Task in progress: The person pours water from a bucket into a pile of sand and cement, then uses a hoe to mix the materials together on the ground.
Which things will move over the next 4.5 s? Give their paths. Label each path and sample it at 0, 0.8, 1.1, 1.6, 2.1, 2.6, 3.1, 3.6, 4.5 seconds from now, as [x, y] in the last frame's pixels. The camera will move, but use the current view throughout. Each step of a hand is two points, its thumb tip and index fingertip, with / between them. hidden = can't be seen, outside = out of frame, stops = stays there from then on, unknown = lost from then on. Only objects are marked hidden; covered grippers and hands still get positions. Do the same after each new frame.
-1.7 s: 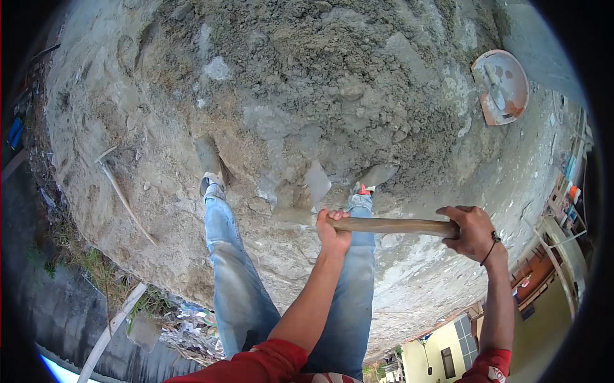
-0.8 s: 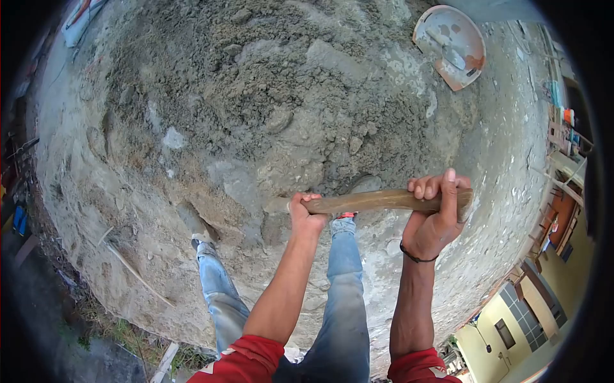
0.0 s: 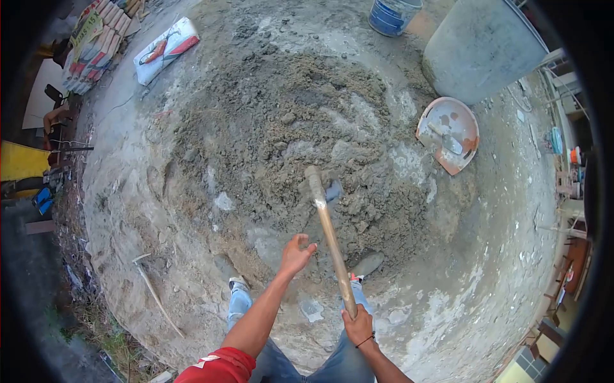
wooden-handled hoe: [327, 225] [271, 198] [278, 179] [275, 132] [216, 43] [188, 53] [176, 94] [232, 85] [297, 13]
left hand: [313, 245]/[306, 236] [105, 314]/[107, 313] [92, 207]/[97, 204] [107, 88]/[113, 88] [192, 37]/[191, 49] [186, 62]/[185, 59] [174, 109]/[173, 109] [245, 79]/[241, 81] [295, 21]/[294, 19]
right hand: [342, 312]/[352, 309] [272, 251]/[269, 256] [261, 248]/[266, 249] [281, 177]/[288, 177] [174, 70]/[182, 74] [149, 74]/[153, 77] [139, 94]/[138, 98] [183, 146]/[194, 151] [264, 20]/[268, 26]

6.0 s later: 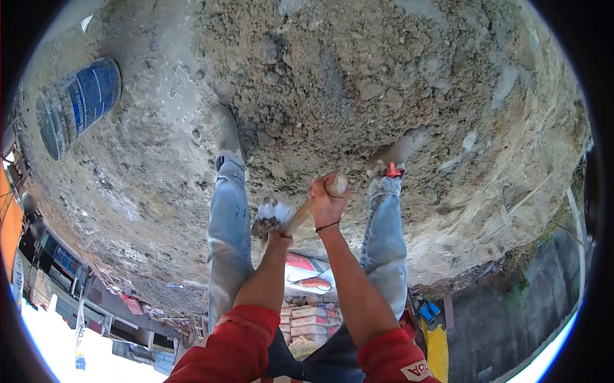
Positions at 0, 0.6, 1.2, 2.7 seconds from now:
wooden-handled hoe: [296, 220] [496, 148] [329, 224] [322, 141]
left hand: [278, 225]/[279, 224] [418, 101]/[422, 105] [302, 225]/[303, 224] [280, 140]/[280, 141]

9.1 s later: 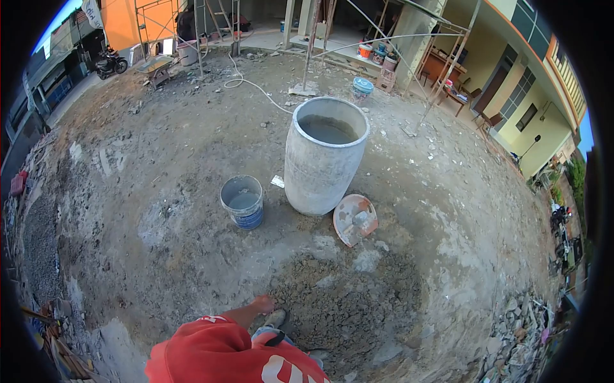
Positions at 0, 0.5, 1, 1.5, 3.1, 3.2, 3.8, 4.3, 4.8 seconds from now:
wooden-handled hoe: hidden hidden hidden hidden [245, 322] [248, 322] [235, 335] [247, 314] [303, 272]

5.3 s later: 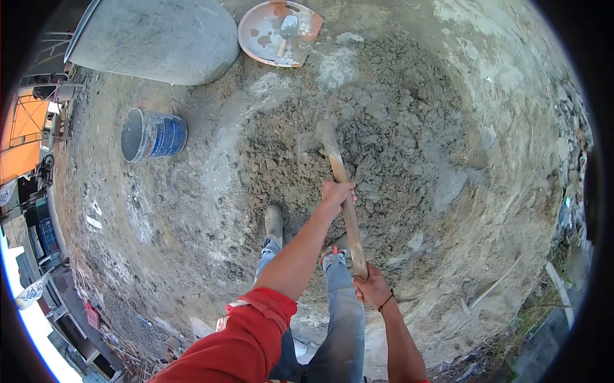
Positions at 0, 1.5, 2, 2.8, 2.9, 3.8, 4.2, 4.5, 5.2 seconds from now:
wooden-handled hoe: [340, 177] [321, 171] [261, 88] [320, 181] [313, 183] [296, 177] [318, 184] [259, 90] [277, 150]
left hand: [352, 186]/[348, 188] [335, 169]/[330, 172] [271, 102]/[260, 96] [333, 185]/[329, 189] [322, 179]/[316, 184] [310, 180]/[309, 183] [327, 172]/[323, 177] [269, 88]/[263, 89] [283, 170]/[273, 161]
right hand: [353, 277]/[355, 273] [334, 283]/[341, 277] [258, 153]/[269, 149] [330, 292]/[338, 287] [322, 284]/[331, 280] [307, 241]/[311, 243] [352, 291]/[360, 285] [271, 184]/[280, 176] [263, 212]/[269, 214]

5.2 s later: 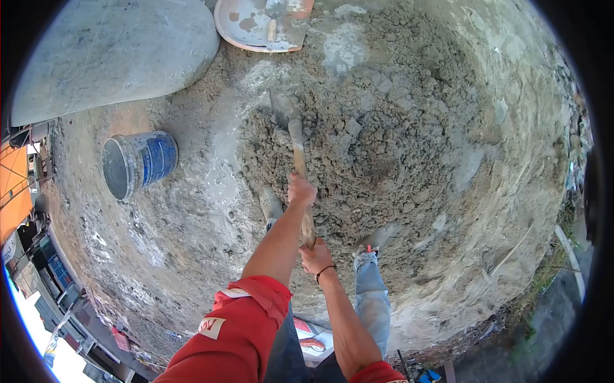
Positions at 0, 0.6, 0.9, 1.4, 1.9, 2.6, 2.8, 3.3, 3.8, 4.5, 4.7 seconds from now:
wooden-handled hoe: [300, 165] [388, 208] [246, 97] [260, 164] [338, 215] [242, 132] [268, 159] [336, 223] [342, 202] [245, 194] [270, 197]
left hand: [309, 186]/[295, 176] [410, 204]/[406, 210] [266, 103]/[255, 103] [268, 185]/[254, 174] [353, 206]/[351, 208] [256, 140]/[244, 136] [282, 177]/[268, 170] [346, 215]/[343, 215] [357, 201]/[352, 207] [258, 206]/[248, 202] [283, 213]/[272, 208]
right hand: [301, 245]/[307, 244] [422, 308]/[428, 300] [283, 212]/[291, 205] [259, 233]/[267, 228] [376, 329]/[382, 322] [254, 191]/[263, 183] [274, 227]/[286, 220] [352, 304]/[355, 307] [399, 298]/[406, 286] [263, 250]/[274, 243] [289, 262]/[294, 259]

